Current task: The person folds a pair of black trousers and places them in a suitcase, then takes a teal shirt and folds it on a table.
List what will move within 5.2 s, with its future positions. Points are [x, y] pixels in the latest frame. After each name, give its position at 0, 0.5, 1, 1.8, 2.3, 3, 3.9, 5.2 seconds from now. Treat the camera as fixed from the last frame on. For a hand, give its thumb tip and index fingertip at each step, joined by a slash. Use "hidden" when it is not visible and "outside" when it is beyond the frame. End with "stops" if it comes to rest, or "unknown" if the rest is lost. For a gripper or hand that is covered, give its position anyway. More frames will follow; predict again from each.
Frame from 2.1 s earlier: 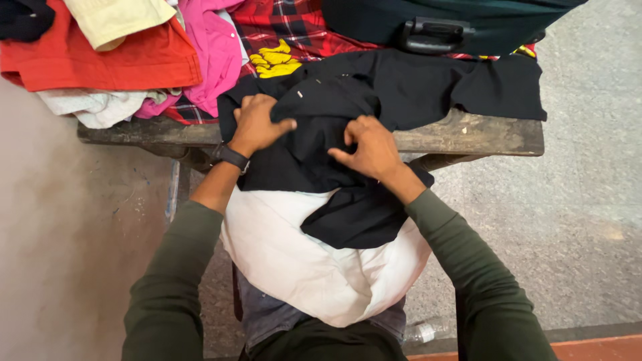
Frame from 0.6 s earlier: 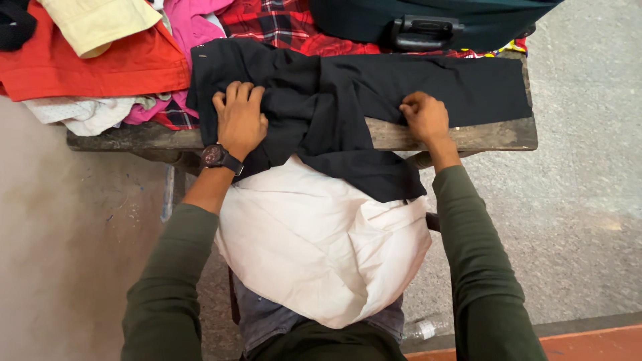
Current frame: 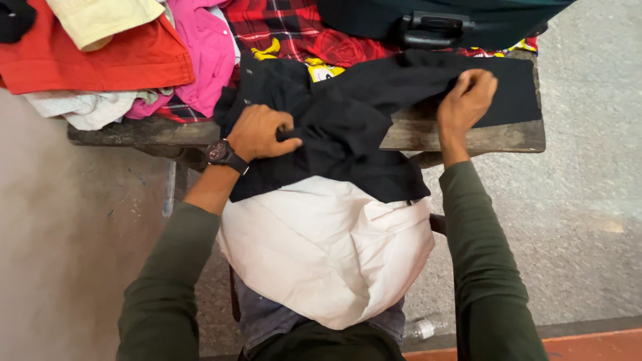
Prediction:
black trousers: [346, 115] [349, 120] [346, 107] [343, 105] [344, 94] [357, 90] [370, 99] [414, 99]
left hand: [296, 139]/[284, 132] [280, 105]/[278, 83] [248, 79]/[213, 53] [280, 109]/[269, 105] [277, 98]/[270, 92] [257, 80]/[233, 69] [279, 100]/[249, 60] [330, 136]/[288, 67]
right hand: [464, 73]/[468, 76] [391, 103]/[393, 94] [367, 118]/[387, 119] [380, 151]/[384, 146] [486, 75]/[475, 76] [488, 93]/[514, 66] [490, 89]/[502, 79] [408, 85]/[415, 71]

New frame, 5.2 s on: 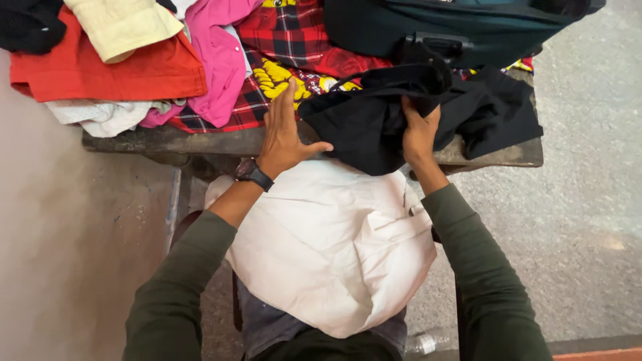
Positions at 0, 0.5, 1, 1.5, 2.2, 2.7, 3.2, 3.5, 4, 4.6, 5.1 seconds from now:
black trousers: [411, 110] [386, 119] [307, 106] [371, 130] [340, 133] [348, 127] [361, 135] [386, 128] [310, 53] [118, 20] [118, 20]
left hand: [331, 146]/[290, 81] [313, 131]/[310, 116] [203, 64]/[239, 58] [321, 148]/[322, 129] [284, 130]/[306, 114] [295, 127]/[298, 104] [293, 139]/[301, 117] [309, 138]/[314, 117] [281, 69]/[310, 53] [286, 36]/[286, 17] [344, 95]/[339, 70]
right hand: [405, 97]/[411, 84] [324, 165]/[329, 125] [379, 135]/[344, 146] [460, 111]/[433, 108] [397, 121]/[382, 120] [423, 123]/[399, 119] [480, 100]/[460, 85] [515, 109]/[508, 85] outside [351, 100]/[361, 70] [342, 107]/[354, 80]

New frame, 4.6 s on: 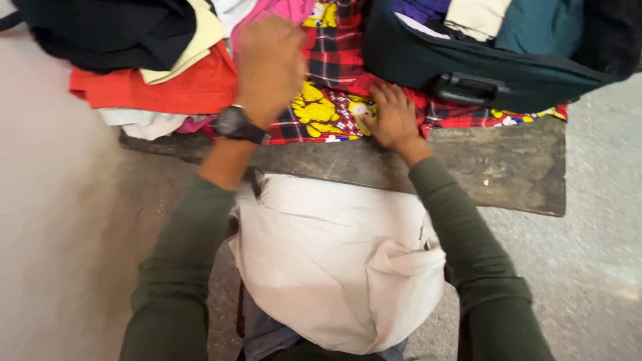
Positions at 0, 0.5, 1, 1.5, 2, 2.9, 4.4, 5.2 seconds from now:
teal garment: [540, 25] [540, 25] [540, 25] [540, 25] [540, 25] [515, 0] [540, 28] [393, 118]
left hand: [299, 57]/[300, 38] [355, 110]/[352, 84] [357, 115]/[349, 109] [370, 104]/[370, 88] [369, 113]/[372, 95] [376, 112]/[374, 93] [375, 111]/[372, 92] [354, 168]/[351, 137]
right hand: [362, 116]/[374, 85] [353, 122]/[367, 94] [361, 120]/[367, 104] [370, 122]/[371, 106] [366, 123]/[373, 121] [459, 38]/[505, 17] [551, 62]/[598, 50] [423, 141]/[422, 137]

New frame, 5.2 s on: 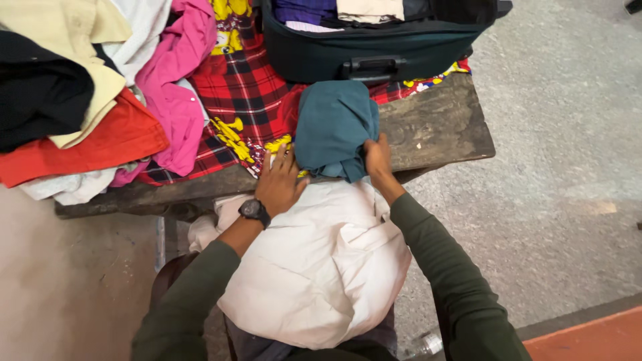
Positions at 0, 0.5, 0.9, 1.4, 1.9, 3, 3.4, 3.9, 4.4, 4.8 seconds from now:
teal garment: [336, 128] [333, 140] [334, 140] [333, 139] [332, 140] [325, 142] [326, 141] [336, 139] stops
left hand: [307, 182]/[297, 154] [301, 219]/[293, 179] [299, 224]/[294, 177] [308, 214]/[296, 176] [295, 210]/[293, 182] [297, 206]/[288, 181] [295, 204]/[291, 184] [295, 207]/[297, 179] stops
right hand: [368, 143]/[368, 140] [357, 143]/[364, 142] [359, 142]/[365, 145] [359, 142]/[366, 145] [358, 141]/[366, 142] [353, 143]/[359, 136] [354, 144]/[373, 122] [369, 136]/[376, 118] [362, 135]/[382, 123] [356, 139]/[370, 125]

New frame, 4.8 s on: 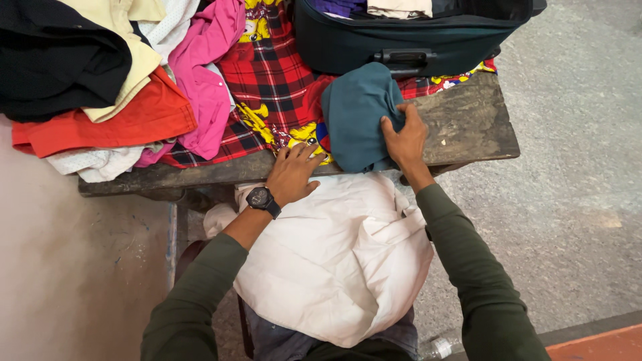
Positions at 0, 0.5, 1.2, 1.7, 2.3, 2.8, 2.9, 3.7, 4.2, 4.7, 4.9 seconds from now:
teal garment: [362, 116] [342, 120] [317, 128] [319, 122] stops
left hand: [317, 184]/[323, 156] [292, 135]/[292, 124] [261, 125]/[237, 106] [305, 162]/[301, 137] [306, 162]/[303, 135] [301, 166]/[327, 159] stops
right hand: [383, 120]/[398, 108] [337, 154]/[328, 127] [347, 155]/[353, 131] [337, 160]/[351, 127] [340, 152]/[340, 148] [340, 156]/[340, 152] [341, 156]/[341, 153] [343, 149]/[344, 144] [339, 154]/[336, 148] [339, 151]/[340, 147] [340, 143]/[342, 146]

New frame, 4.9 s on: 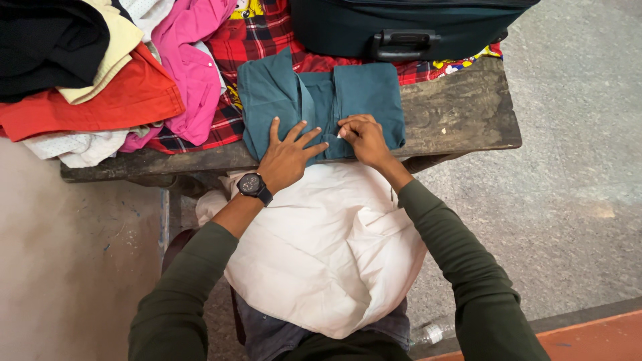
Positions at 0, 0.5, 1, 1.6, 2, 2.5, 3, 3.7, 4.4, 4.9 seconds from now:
teal garment: [320, 107] [318, 107] [319, 106] [320, 107] [319, 105] [320, 106] [320, 106] [319, 107] [357, 106] [348, 111]
left hand: [300, 157]/[325, 146] [300, 157]/[324, 147] [300, 156]/[324, 146] [302, 154]/[318, 137] [302, 154]/[320, 140] [309, 156]/[321, 142] [310, 155]/[320, 141] [310, 156]/[320, 141] [309, 156]/[319, 142] [315, 164]/[322, 140]
right hand: [341, 131]/[342, 133] [342, 132]/[340, 134] [342, 131]/[343, 131] [330, 156]/[333, 126] [344, 135]/[346, 127] [341, 140]/[342, 118] [352, 127]/[354, 112] [345, 146]/[345, 119] [471, 106]/[478, 96] [437, 114]/[467, 105]

